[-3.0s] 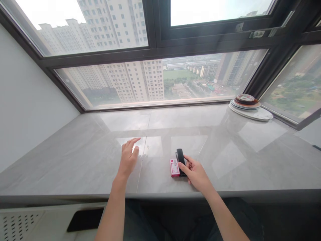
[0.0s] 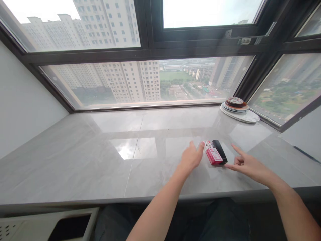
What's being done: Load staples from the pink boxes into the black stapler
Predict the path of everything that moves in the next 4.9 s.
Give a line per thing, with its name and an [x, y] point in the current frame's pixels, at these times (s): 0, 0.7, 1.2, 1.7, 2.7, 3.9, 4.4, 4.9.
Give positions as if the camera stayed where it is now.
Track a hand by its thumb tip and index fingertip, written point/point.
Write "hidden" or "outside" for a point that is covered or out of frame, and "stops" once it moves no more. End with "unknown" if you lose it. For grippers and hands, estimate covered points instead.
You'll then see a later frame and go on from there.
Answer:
black stapler: [220, 151] [220, 151] [220, 151] [220, 151] [220, 151] [217, 151] [160, 156] [175, 159]
pink staple box: [215, 155] [215, 155] [215, 155] [215, 155] [215, 155] [212, 155] [153, 162] [147, 160]
small white patterned box: [208, 145] [206, 145] [206, 145] [206, 145] [206, 145] [206, 145] [151, 150] [144, 152]
left hand: [203, 146]/[196, 143] [161, 169]/[160, 155] [160, 169]/[159, 156] [160, 169]/[159, 156] [160, 169]/[159, 156] [160, 169]/[160, 156] [150, 162]/[149, 153] [151, 159]/[144, 150]

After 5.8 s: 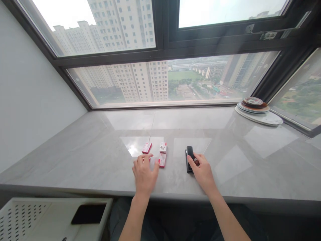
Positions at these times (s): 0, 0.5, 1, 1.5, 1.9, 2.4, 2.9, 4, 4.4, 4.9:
black stapler: [190, 159] [189, 160] [175, 156] [189, 156] [189, 155] [190, 156] [190, 154] [189, 155] [179, 154] [179, 155]
pink staple box: [162, 160] [167, 163] [173, 173] [174, 169] [175, 170] [179, 170] [176, 170] [182, 170] [182, 170] [181, 172]
left hand: [155, 162]/[153, 155] [169, 164]/[168, 156] [179, 176]/[180, 162] [173, 175]/[175, 166] [175, 176]/[176, 167] [174, 176]/[175, 168] [173, 175]/[175, 163] [175, 167]/[176, 162] [176, 167]/[177, 161] [182, 174]/[179, 169]
right hand: [190, 157]/[189, 154] [189, 158]/[188, 152] [173, 156]/[174, 154] [214, 152]/[209, 158] [181, 166]/[185, 173] [182, 158]/[180, 160] [172, 159]/[172, 160] [201, 162]/[202, 162] [188, 154]/[186, 150] [186, 157]/[185, 154]

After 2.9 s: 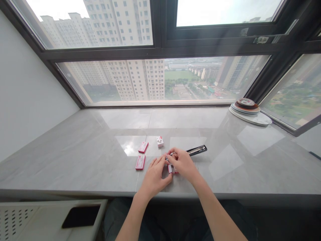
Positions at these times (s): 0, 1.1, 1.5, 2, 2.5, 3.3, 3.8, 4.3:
black stapler: [188, 153] [186, 154] [177, 153] [177, 154] [178, 154] [178, 155] [145, 156] [137, 154]
pink staple box: [173, 169] [179, 169] [179, 169] [178, 171] [144, 158] hidden hidden hidden
small white patterned box: [160, 142] [160, 142] [160, 142] [160, 142] [160, 142] [160, 146] [139, 149] [131, 148]
left hand: [170, 174]/[173, 162] [173, 166]/[174, 162] [174, 166]/[175, 160] [179, 173]/[176, 168] [148, 158]/[142, 146] [163, 155]/[164, 146] [139, 159]/[143, 150] [128, 156]/[135, 147]
right hand: [170, 158]/[169, 159] [197, 161]/[198, 161] [186, 153]/[183, 149] [183, 157]/[182, 153] [185, 156]/[185, 153] [177, 157]/[179, 158] [146, 162]/[146, 160] [136, 159]/[138, 157]

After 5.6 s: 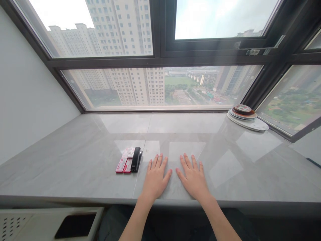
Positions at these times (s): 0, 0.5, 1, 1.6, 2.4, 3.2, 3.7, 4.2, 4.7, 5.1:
black stapler: [136, 159] [136, 159] [136, 159] [136, 159] [136, 159] [171, 156] [173, 152] [182, 153] stops
pink staple box: [128, 165] [128, 165] [128, 165] [128, 165] [128, 165] [128, 165] [128, 165] [128, 165] [159, 171] [175, 170]
left hand: [170, 170]/[169, 158] [169, 170]/[169, 158] [169, 170]/[169, 158] [169, 171]/[169, 159] [168, 178]/[171, 163] [169, 172]/[170, 161] [170, 167]/[169, 157] [154, 166]/[150, 154] [159, 175]/[161, 167] [174, 175]/[175, 163]

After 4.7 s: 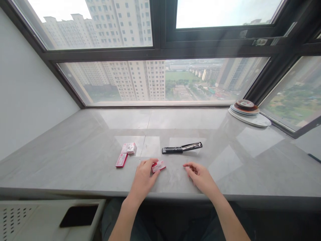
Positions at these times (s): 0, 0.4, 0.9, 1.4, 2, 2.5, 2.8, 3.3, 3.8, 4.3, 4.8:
black stapler: [182, 149] [182, 149] [182, 149] [182, 149] [182, 149] [184, 156] [185, 157] [184, 157] [178, 157] [176, 155] [188, 157]
pink staple box: [159, 166] [175, 165] [174, 165] [178, 164] [181, 168] [179, 168] [179, 168] [179, 168] [179, 168] [179, 168] [171, 166]
left hand: [158, 170]/[160, 162] [174, 170]/[174, 158] [170, 170]/[171, 156] [169, 170]/[170, 156] [170, 161]/[171, 158] [171, 163]/[169, 158] [170, 164]/[169, 159] [170, 163]/[169, 159] [170, 163]/[170, 158] [167, 163]/[169, 153] [169, 174]/[176, 157]
right hand: [186, 167]/[184, 167] [180, 163]/[183, 169] [180, 163]/[179, 165] [185, 161]/[184, 162] [182, 170]/[181, 164] [176, 156]/[173, 156] [175, 158]/[172, 158] [179, 163]/[178, 162] [187, 154]/[186, 150] [177, 157]/[179, 154] [188, 154]/[185, 157]

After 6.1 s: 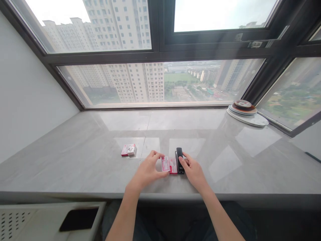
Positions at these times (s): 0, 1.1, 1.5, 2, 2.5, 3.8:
black stapler: [180, 161] [177, 163] [177, 163] [178, 163] [178, 163] [233, 151]
pink staple box: [173, 166] [173, 166] [173, 166] [172, 170] [171, 174] hidden
pink staple box: [166, 164] [171, 168] [171, 168] [171, 170] [171, 172] hidden
pink staple box: [125, 150] [125, 149] [131, 171] [172, 166] [171, 166] [231, 156]
small white patterned box: [132, 149] [132, 149] [132, 149] [132, 149] [133, 148] [220, 143]
left hand: [166, 172]/[165, 159] [129, 149]/[132, 142] [136, 173]/[137, 163] [175, 177]/[177, 160] [135, 145]/[135, 144] [225, 145]/[218, 143]
right hand: [182, 158]/[181, 154] [179, 160]/[180, 154] [178, 160]/[178, 156] [179, 160]/[179, 156] [175, 179]/[180, 158] [230, 166]/[227, 161]

